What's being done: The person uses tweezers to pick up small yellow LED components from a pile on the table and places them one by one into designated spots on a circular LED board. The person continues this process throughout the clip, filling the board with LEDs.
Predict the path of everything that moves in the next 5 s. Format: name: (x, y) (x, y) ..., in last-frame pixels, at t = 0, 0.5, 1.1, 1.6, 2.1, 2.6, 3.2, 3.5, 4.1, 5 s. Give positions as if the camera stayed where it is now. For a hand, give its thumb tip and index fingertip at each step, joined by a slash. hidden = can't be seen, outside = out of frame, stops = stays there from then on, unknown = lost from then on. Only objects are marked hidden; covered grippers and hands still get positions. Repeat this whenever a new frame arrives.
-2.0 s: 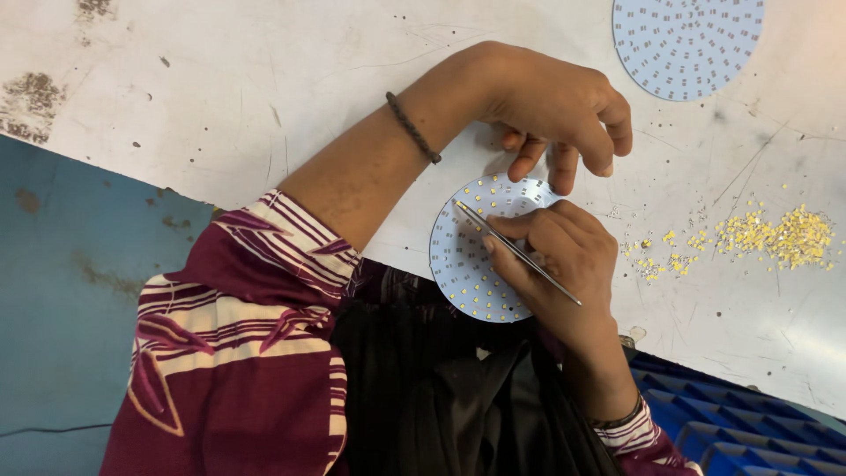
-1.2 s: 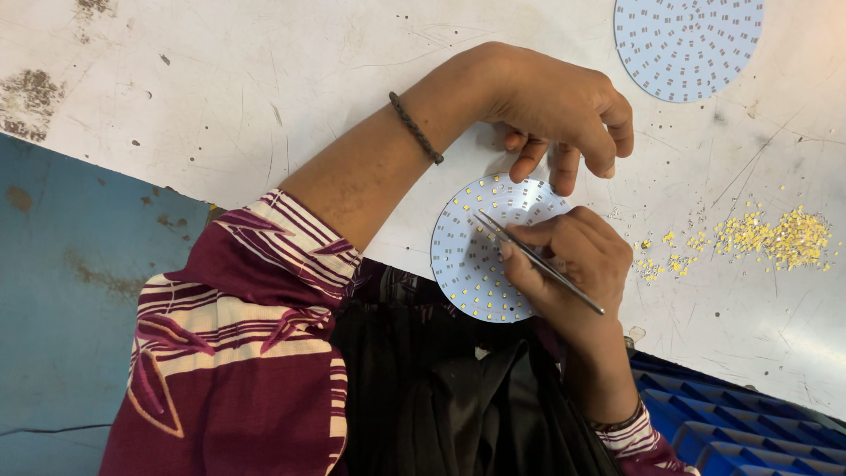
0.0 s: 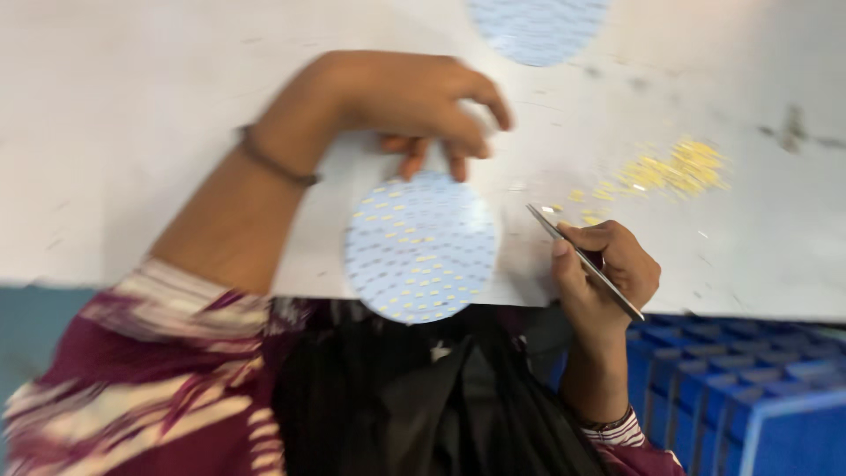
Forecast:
metal tweezers: (586, 262) (620, 259) (581, 265) (465, 245) (451, 240) (564, 250) (615, 265) (607, 261) (582, 265) (433, 255)
left hand: (473, 158)/(500, 125) (496, 157)/(514, 131) (479, 149)/(503, 121) (472, 148)/(499, 117) (481, 157)/(506, 119) (482, 155)/(503, 124) (496, 163)/(509, 131) (496, 165)/(507, 129) (479, 157)/(500, 130) (473, 156)/(497, 121)
right hand: (560, 233)/(567, 229) (597, 239)/(606, 230) (544, 248)/(555, 237) (429, 250)/(434, 228) (415, 243)/(425, 224) (525, 230)/(536, 220) (589, 246)/(602, 238) (575, 244)/(594, 235) (552, 247)/(561, 239) (399, 255)/(405, 240)

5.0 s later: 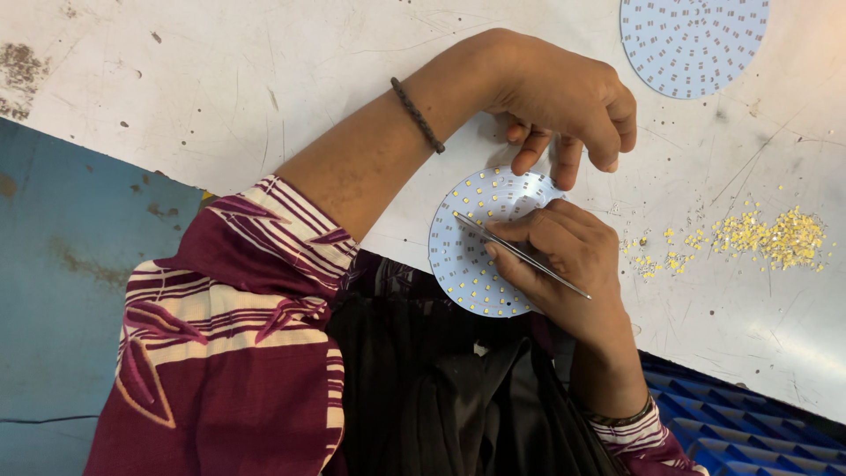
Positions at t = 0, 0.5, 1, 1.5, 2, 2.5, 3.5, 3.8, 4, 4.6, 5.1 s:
metal tweezers: (524, 257) (711, 325) (687, 309) (684, 304) (540, 257) (507, 242) (734, 314) (729, 307) (704, 294) (666, 320) (748, 250)
round LED board partly filled with yellow LEDs: (500, 242) (500, 242) (500, 242) (500, 242) (500, 242) (500, 242) (500, 242) (500, 242) (555, 199) (588, 147) (581, 173)
left hand: (594, 170)/(615, 142) (605, 181)/(616, 155) (609, 179)/(625, 155) (605, 177)/(621, 151) (592, 167)/(611, 145) (591, 164)/(610, 141) outside (493, 156)/(485, 90) (551, 135)/(528, 69) outside (535, 133)/(518, 96)
right hand: (488, 249)/(499, 235) (695, 289)/(697, 290) (661, 280)/(679, 278) (661, 278)/(677, 276) (505, 249)/(518, 234) (474, 234)/(487, 217) (742, 306)/(722, 296) (735, 294)/(714, 292) (706, 276)/(693, 275) (655, 325)/(642, 316) (750, 233)/(727, 236)

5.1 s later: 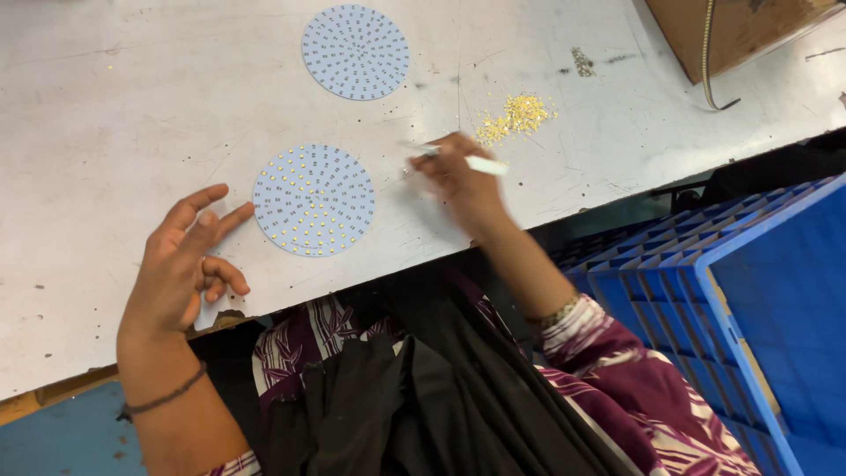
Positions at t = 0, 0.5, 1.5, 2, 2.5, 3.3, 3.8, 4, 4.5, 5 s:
metal tweezers: (457, 157) (517, 159) (571, 174) (543, 240) (581, 142) (556, 227) (478, 265) (464, 276) (439, 273) (439, 261)
round LED board partly filled with yellow LEDs: (313, 200) (371, 192) (382, 243) stops
left hand: (208, 210)/(224, 193) (282, 220)/(295, 200) (320, 116)/(335, 119) (346, 159)/(357, 148) (347, 158)/(361, 156) (340, 168)/(357, 156) (311, 154)/(332, 143) (311, 164)/(329, 155) (315, 167)/(332, 155) (317, 156)/(334, 146)
right hand: (445, 148)/(438, 160) (502, 141)/(496, 152) (562, 162)/(553, 167) (532, 231)/(519, 233) (568, 125)/(560, 131) (551, 220)/(539, 219) (478, 261)/(465, 266) (437, 268)/(442, 264) (414, 265)/(423, 255) (415, 257)/(423, 245)

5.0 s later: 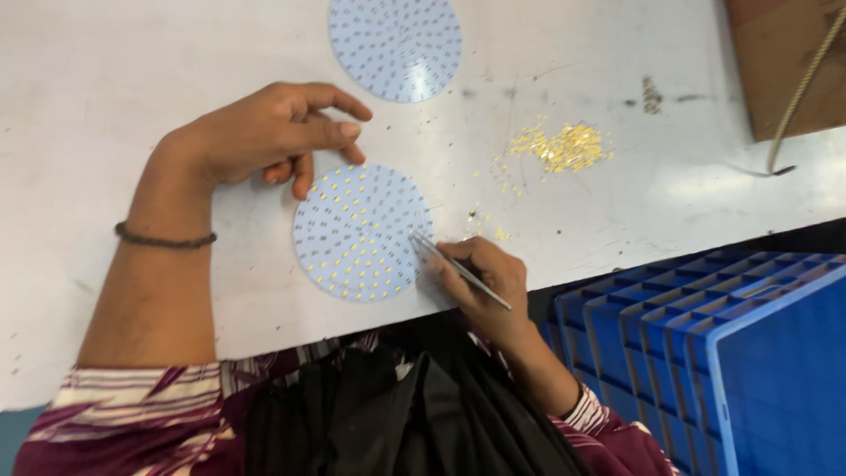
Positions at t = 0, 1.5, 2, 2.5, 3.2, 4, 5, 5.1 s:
metal tweezers: (461, 271) (531, 241) (526, 307) (524, 293) (516, 291) (516, 292) (425, 315) (426, 315)
left hand: (354, 131)/(364, 116) (344, 134)/(358, 118) (353, 147)/(365, 129) (355, 159)/(365, 139) (354, 162)/(363, 137) (351, 163)/(361, 137) (352, 161)/(353, 137) (351, 160)/(353, 134)
right hand: (436, 262)/(446, 250) (516, 227)/(518, 223) (497, 290)/(507, 283) (501, 276)/(514, 277) (489, 275)/(508, 276) (489, 275)/(509, 276) (397, 298)/(418, 293) (397, 297)/(418, 294)

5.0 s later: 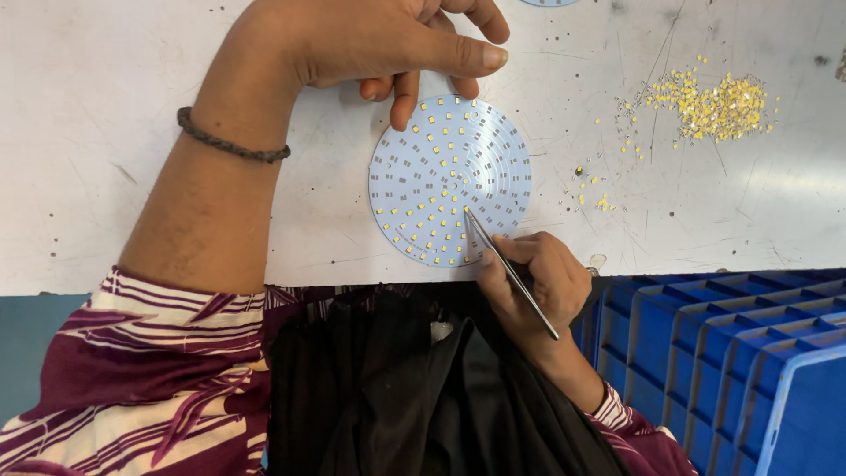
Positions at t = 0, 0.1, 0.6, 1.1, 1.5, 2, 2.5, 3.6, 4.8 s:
metal tweezers: (512, 274) (513, 274) (642, 260) (630, 254) (553, 260) (538, 240) (653, 245) (648, 241) (513, 236)
left hand: (494, 63)/(487, 31) (492, 61)/(486, 28) (496, 54)/(505, 36) (497, 63)/(502, 39) (495, 74)/(492, 38) (496, 75)/(493, 41) (493, 78)/(496, 49) (495, 86)/(497, 53) (505, 95)/(497, 61)
right hand: (483, 246)/(508, 247) (484, 245)/(508, 248) (621, 232)/(637, 233) (610, 231)/(627, 230) (520, 244)/(536, 237) (501, 233)/(514, 222) (630, 220)/(640, 221) (619, 220)/(633, 214) (481, 222)/(493, 211)

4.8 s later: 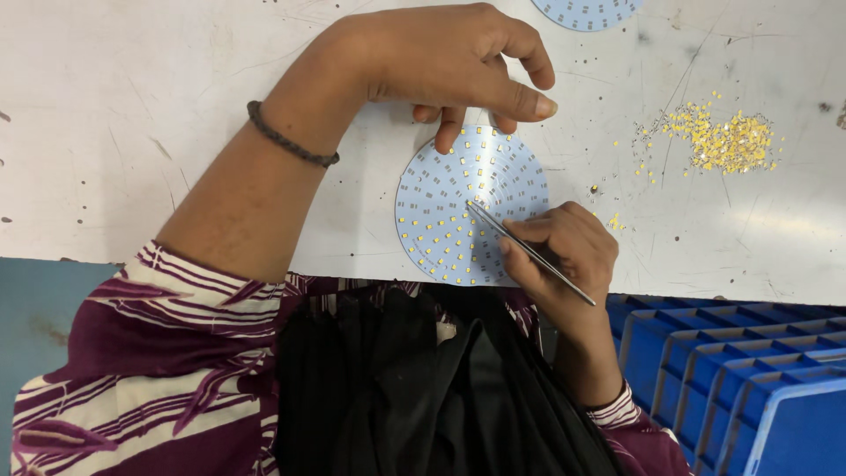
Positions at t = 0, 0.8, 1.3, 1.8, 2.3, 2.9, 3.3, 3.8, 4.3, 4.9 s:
metal tweezers: (531, 253) (655, 275) (638, 260) (628, 258) (623, 253) (547, 289) (627, 279) (640, 276) (641, 281) (544, 305)
left hand: (543, 119)/(531, 83) (534, 117)/(536, 87) (537, 124)/(534, 92) (535, 122)/(535, 93) (531, 125)/(534, 94) (538, 108)/(526, 69) (530, 107)/(527, 75) stops
right hand: (501, 236)/(513, 227) (636, 252)/(645, 254) (620, 234)/(627, 233) (606, 229)/(619, 225) (600, 229)/(617, 224) (516, 267)/(536, 262) (596, 251)/(610, 254) (613, 253)/(628, 250) (619, 256)/(631, 259) (519, 279)/(539, 284)

